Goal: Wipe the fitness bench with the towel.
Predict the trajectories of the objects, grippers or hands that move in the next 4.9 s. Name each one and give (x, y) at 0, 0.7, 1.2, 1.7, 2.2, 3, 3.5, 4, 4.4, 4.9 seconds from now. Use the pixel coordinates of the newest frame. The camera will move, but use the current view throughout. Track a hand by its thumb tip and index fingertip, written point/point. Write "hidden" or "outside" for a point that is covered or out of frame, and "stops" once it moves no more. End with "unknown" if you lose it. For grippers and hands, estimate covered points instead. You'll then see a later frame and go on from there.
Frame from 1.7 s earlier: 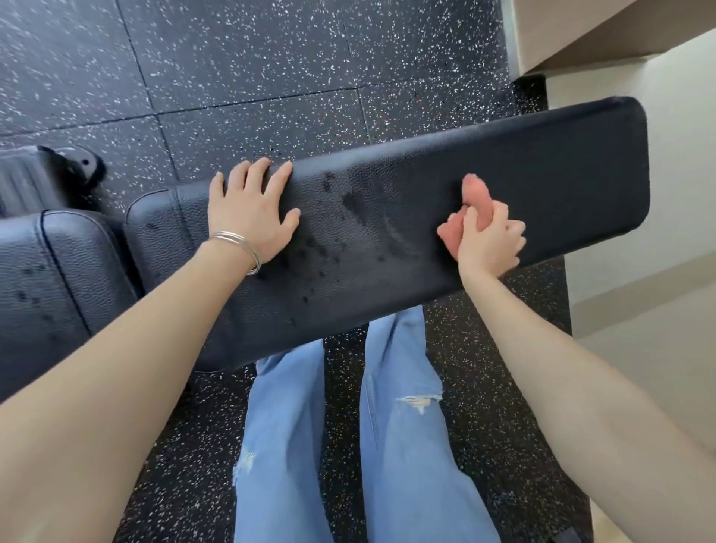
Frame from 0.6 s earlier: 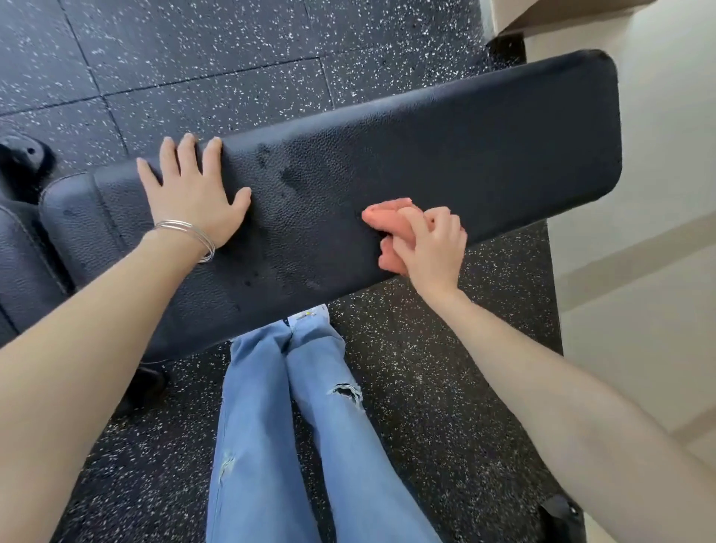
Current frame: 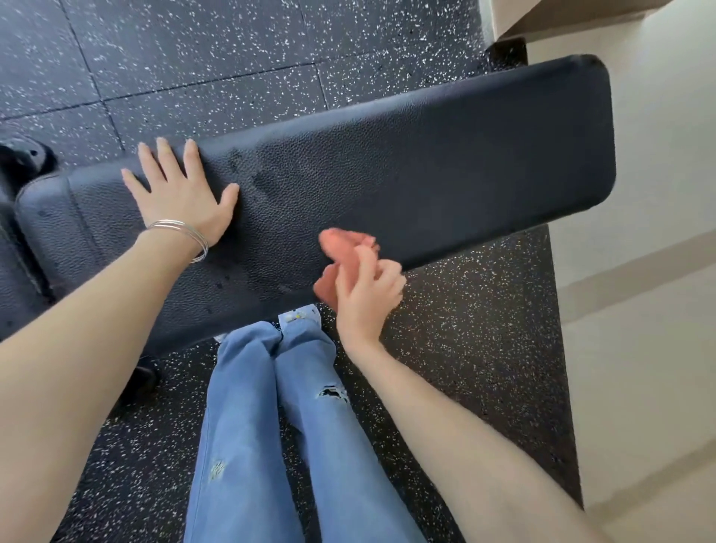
reddish-brown towel: (343, 262) (265, 272) (306, 185) (262, 182) (195, 247) (282, 111) (205, 151) (415, 98) (188, 154) (141, 139)
left hand: (232, 183)/(183, 142) (231, 185)/(181, 141) (193, 193)/(173, 147) (110, 210)/(92, 157) (87, 210)/(69, 154) (97, 209)/(59, 157) (117, 213)/(62, 159) (117, 217)/(56, 160) (114, 210)/(55, 157) (30, 246)/outside
right hand: (342, 270)/(357, 254) (265, 298)/(272, 267) (298, 188)/(318, 175) (258, 187)/(275, 167) (196, 261)/(204, 232) (278, 103)/(302, 93) (199, 148)/(213, 130) (414, 83)/(440, 79) (185, 154)/(200, 135) (130, 128)/(161, 114)

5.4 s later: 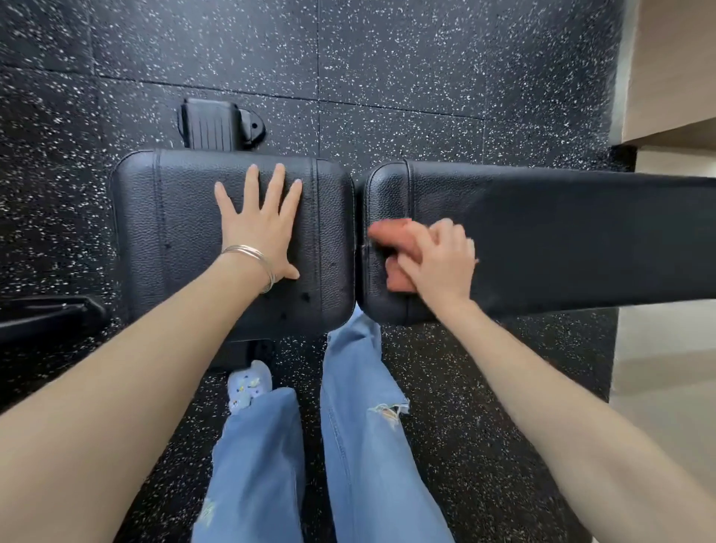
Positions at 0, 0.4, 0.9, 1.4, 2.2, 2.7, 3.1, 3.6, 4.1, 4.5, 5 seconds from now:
reddish-brown towel: (402, 246) (379, 182) (381, 152) (374, 277) (380, 290) (451, 262) (439, 226) (385, 301) (381, 199) (385, 295) (294, 216)
left hand: (300, 272)/(294, 174) (301, 269)/(295, 170) (299, 263)/(295, 172) (301, 263)/(295, 172) (315, 251)/(311, 168) (339, 251)/(338, 159) (339, 251)/(340, 161) (339, 253)/(339, 160) (336, 252)/(337, 162) (309, 264)/(307, 180) (203, 275)/(178, 177)
right hand: (401, 257)/(414, 237) (376, 186)/(391, 163) (380, 148)/(394, 133) (375, 290)/(378, 267) (380, 309)/(392, 288) (449, 269)/(466, 258) (442, 239)/(454, 218) (387, 327)/(392, 296) (377, 215)/(391, 191) (390, 311)/(396, 286) (293, 226)/(306, 202)

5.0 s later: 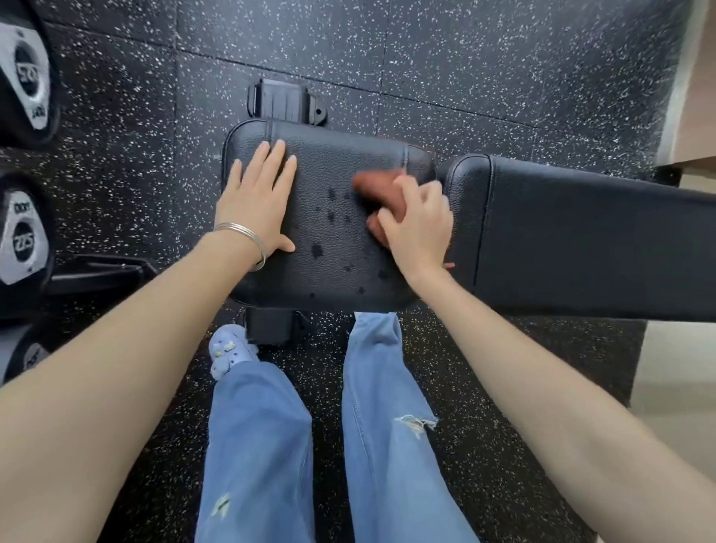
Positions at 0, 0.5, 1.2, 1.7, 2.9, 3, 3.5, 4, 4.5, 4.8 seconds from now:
reddish-brown towel: (385, 199) (378, 125) (374, 139) (336, 150) (272, 163) (273, 133) (401, 151) (240, 196) (244, 124) (260, 252)
left hand: (293, 246)/(288, 150) (288, 248)/(287, 150) (287, 249)/(287, 152) (271, 265)/(246, 187) (250, 268)/(223, 199) (250, 266)/(222, 197) (244, 264)/(221, 199) (201, 289)/(184, 240) (162, 249)/(161, 203) (193, 225)/(193, 189)
right hand: (383, 208)/(397, 187) (377, 114)/(399, 106) (372, 132)/(395, 117) (333, 148)/(355, 126) (263, 168)/(285, 147) (264, 136)/(286, 116) (393, 131)/(416, 125) (233, 203)/(253, 178) (233, 124)/(257, 99) (259, 264)/(272, 243)

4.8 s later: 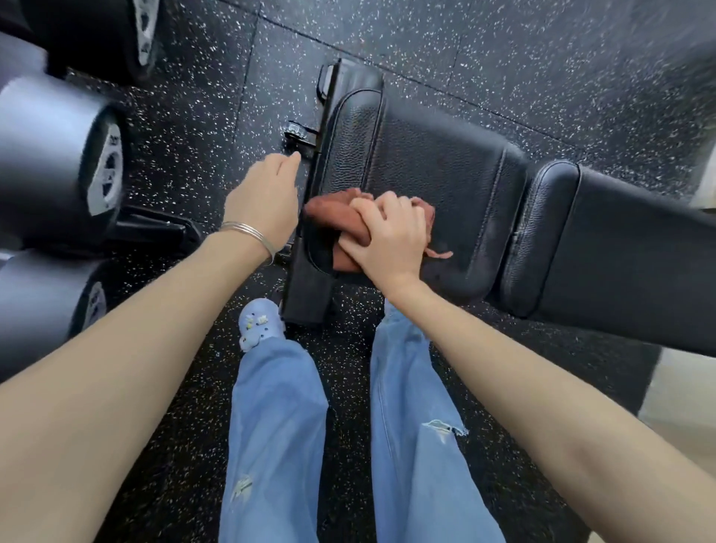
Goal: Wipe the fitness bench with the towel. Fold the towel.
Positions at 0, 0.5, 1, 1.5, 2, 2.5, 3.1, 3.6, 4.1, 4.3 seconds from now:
reddish-brown towel: (349, 222) (488, 204) (445, 261) (433, 137) (367, 286) (650, 201) hidden hidden hidden hidden
left hand: (290, 183)/(293, 147) (372, 200)/(323, 135) (376, 208)/(320, 133) (353, 229)/(313, 150) (302, 276)/(301, 195) (382, 201)/outside unknown
right hand: (347, 233)/(361, 214) (483, 202)/(499, 191) (441, 275)/(454, 252) (428, 135)/(453, 117) (364, 287)/(374, 258) (625, 233)/outside unknown

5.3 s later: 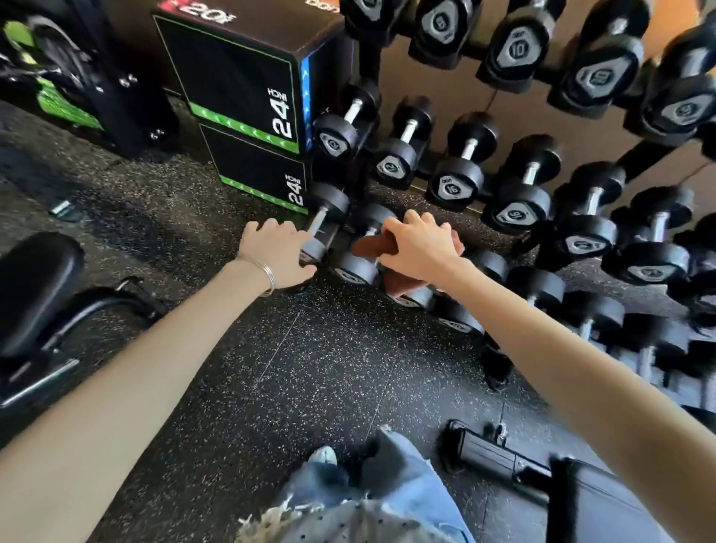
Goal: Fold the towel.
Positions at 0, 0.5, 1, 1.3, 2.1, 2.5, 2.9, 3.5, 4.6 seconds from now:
reddish-brown towel: (387, 253) (327, 196) (301, 151) (273, 133) (200, 88) (210, 54) (225, 41) (229, 17) (268, 11)
left hand: (318, 261)/(310, 230) (273, 210)/(262, 188) (258, 162)/(244, 146) (230, 142)/(218, 115) (158, 95)/(156, 69) (172, 55)/(176, 35) (193, 41)/(200, 24) (202, 12)/outside (252, 15)/(261, 7)
right hand: (380, 258)/(386, 233) (325, 199)/(326, 180) (299, 151)/(296, 138) (270, 132)/(267, 120) (195, 86)/(199, 77) (205, 52)/(210, 44) (221, 38)/(228, 32) (224, 13)/(234, 8) (279, 15)/(279, 13)

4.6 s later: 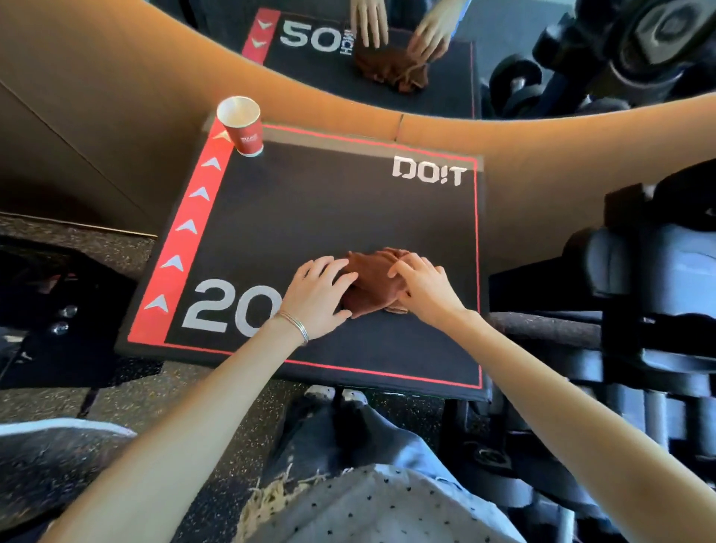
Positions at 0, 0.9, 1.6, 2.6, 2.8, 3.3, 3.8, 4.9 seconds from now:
reddish-brown towel: (371, 281) (363, 276) (371, 282) (365, 272) (364, 266) (367, 259) (357, 276) (356, 275)
left hand: (348, 308)/(350, 271) (336, 292)/(343, 278) (326, 252)/(330, 249) (341, 266)/(351, 247) (339, 261)/(342, 244) (353, 299)/(345, 280) (321, 286)/(330, 290) (333, 275)/(330, 275)
right hand: (403, 288)/(392, 272) (393, 297)/(388, 270) (394, 263)/(386, 261) (366, 325)/(371, 289) (393, 299)/(377, 286) (408, 315)/(405, 286) (379, 311)/(370, 303) (388, 302)/(387, 277)

